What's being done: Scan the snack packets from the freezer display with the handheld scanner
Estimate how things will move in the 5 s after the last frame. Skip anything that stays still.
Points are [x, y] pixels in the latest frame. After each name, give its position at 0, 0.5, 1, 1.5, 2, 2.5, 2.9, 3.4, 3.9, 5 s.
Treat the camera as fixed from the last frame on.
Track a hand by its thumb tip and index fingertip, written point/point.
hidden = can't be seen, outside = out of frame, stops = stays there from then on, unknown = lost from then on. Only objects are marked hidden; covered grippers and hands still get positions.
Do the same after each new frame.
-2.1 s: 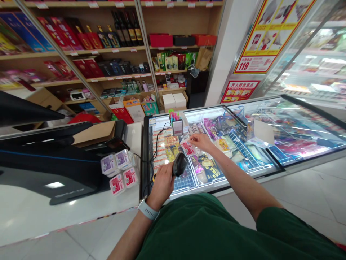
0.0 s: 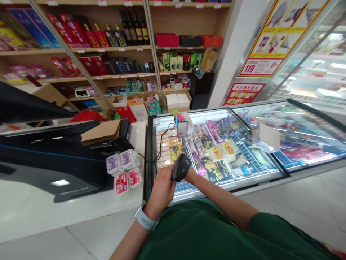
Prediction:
black handheld barcode scanner: [181, 168] [197, 168] [195, 168] [192, 168] [190, 168] [190, 168] [189, 167] [190, 167] [191, 168] [195, 171]
yellow-label clear snack packet: [216, 153] [216, 153] [216, 154] [217, 155] [213, 152] [209, 149] [211, 148] [209, 154] [211, 155] [208, 151]
left hand: [173, 180]/[177, 165] [189, 178]/[193, 165] [187, 178]/[191, 164] [184, 179]/[188, 165] [183, 179]/[187, 166] [183, 179]/[186, 166] [183, 178]/[185, 165] [183, 178]/[186, 165] [184, 179]/[188, 166] [186, 179]/[191, 167]
right hand: [180, 168]/[176, 166] [221, 158]/[220, 154] [215, 163]/[220, 157] [216, 163]/[220, 158] [218, 155]/[215, 156] [217, 152]/[212, 154] [215, 152]/[215, 155] [215, 152]/[214, 149] [214, 148]/[212, 146] [210, 144]/[207, 142]

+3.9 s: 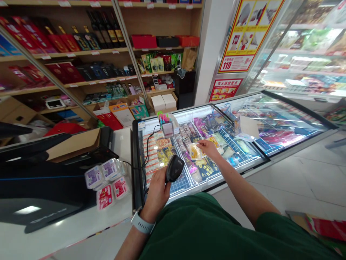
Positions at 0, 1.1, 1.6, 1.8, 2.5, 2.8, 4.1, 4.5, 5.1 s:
black handheld barcode scanner: [174, 168] [180, 170] [179, 170] [179, 170] [179, 171] [178, 172] [149, 187] [147, 187] [162, 176]
yellow-label clear snack packet: [195, 152] [191, 149] [191, 150] [190, 149] [189, 150] [187, 150] [116, 189] [112, 189] [119, 187]
left hand: [168, 180]/[171, 167] [170, 181]/[175, 167] [170, 181]/[175, 167] [171, 181]/[175, 167] [171, 182]/[175, 169] [170, 183]/[174, 170] [143, 204]/[144, 187] [142, 203]/[142, 185] [157, 189]/[157, 175]
right hand: [197, 145]/[196, 143] [192, 142]/[190, 140] [192, 143]/[190, 140] [192, 143]/[190, 141] [191, 144]/[189, 141] [189, 145]/[188, 142] [128, 191]/[123, 194] [126, 194]/[119, 198] [166, 168]/[163, 166]

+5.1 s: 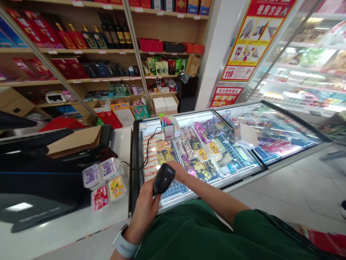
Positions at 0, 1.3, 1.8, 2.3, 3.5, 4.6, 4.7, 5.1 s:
black handheld barcode scanner: [164, 179] [177, 174] [175, 175] [175, 176] [176, 175] [179, 176] stops
yellow-label clear snack packet: [202, 154] [202, 154] [200, 156] [197, 153] [192, 162] [192, 154] stops
left hand: [158, 192]/[159, 177] [173, 185]/[173, 173] [171, 187]/[170, 173] [171, 188]/[171, 174] [171, 187]/[171, 174] [170, 188]/[175, 172] stops
right hand: [167, 170]/[164, 169] [203, 164]/[206, 160] [201, 163]/[204, 159] [203, 155]/[201, 156] [196, 160]/[195, 160] [198, 157]/[196, 151] stops

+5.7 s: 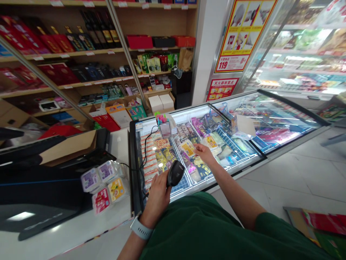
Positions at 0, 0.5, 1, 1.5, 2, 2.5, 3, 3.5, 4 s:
black handheld barcode scanner: [175, 173] [175, 174] [175, 174] [175, 174] [176, 175] [175, 175] [173, 177] [170, 177] [167, 179]
yellow-label clear snack packet: [188, 149] [188, 149] [188, 148] [187, 148] [187, 148] [186, 149] [183, 150] [182, 152] [172, 155]
left hand: [168, 186]/[171, 170] [167, 186]/[171, 172] [167, 186]/[171, 172] [168, 186]/[171, 172] [168, 186]/[172, 172] [167, 187]/[171, 173] [165, 189]/[168, 175] [164, 190]/[166, 176] [160, 193]/[161, 178]
right hand: [194, 151]/[192, 146] [193, 151]/[192, 145] [193, 151]/[192, 145] [193, 150]/[191, 145] [192, 150]/[191, 145] [191, 151]/[190, 146] [189, 152]/[188, 147] [188, 153]/[186, 147] [179, 157]/[179, 152]

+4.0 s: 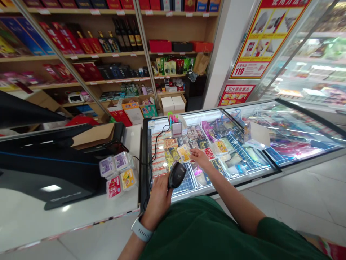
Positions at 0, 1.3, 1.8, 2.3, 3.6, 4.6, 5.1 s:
black handheld barcode scanner: [177, 176] [147, 182] [150, 178] [165, 176] [178, 174] [174, 170] [174, 172]
yellow-label clear snack packet: [184, 153] [111, 186] stops
red-label clear snack packet: [209, 154] [209, 154] [209, 154] [209, 154] [207, 153] [200, 160] [199, 162]
left hand: [169, 187]/[172, 173] [143, 197]/[143, 183] [146, 193]/[145, 179] [162, 188]/[161, 173] [173, 185]/[174, 172] [171, 181]/[171, 168] [170, 182]/[171, 170]
right hand: [189, 156]/[189, 152] [115, 188]/[117, 185] [118, 182]/[122, 182] [167, 166]/[167, 168] [203, 161]/[207, 156] [202, 164]/[201, 163] [202, 165]/[202, 164]

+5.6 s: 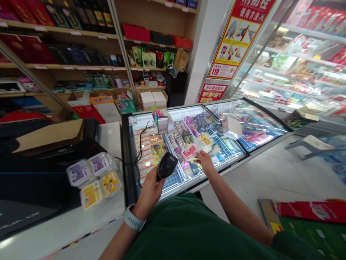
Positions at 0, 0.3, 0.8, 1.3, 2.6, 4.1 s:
black handheld barcode scanner: [167, 165] [167, 166] [169, 167] [172, 168] [175, 167] [175, 167]
left hand: [164, 177]/[163, 164] [164, 176]/[164, 164] [165, 177]/[165, 165] [165, 179]/[168, 166] [166, 177]/[171, 165] [166, 178]/[171, 165]
right hand: [196, 153]/[195, 153] [197, 150]/[196, 151] [192, 157]/[192, 153] [195, 151]/[195, 146] [193, 150]/[191, 147] [192, 152]/[191, 149]

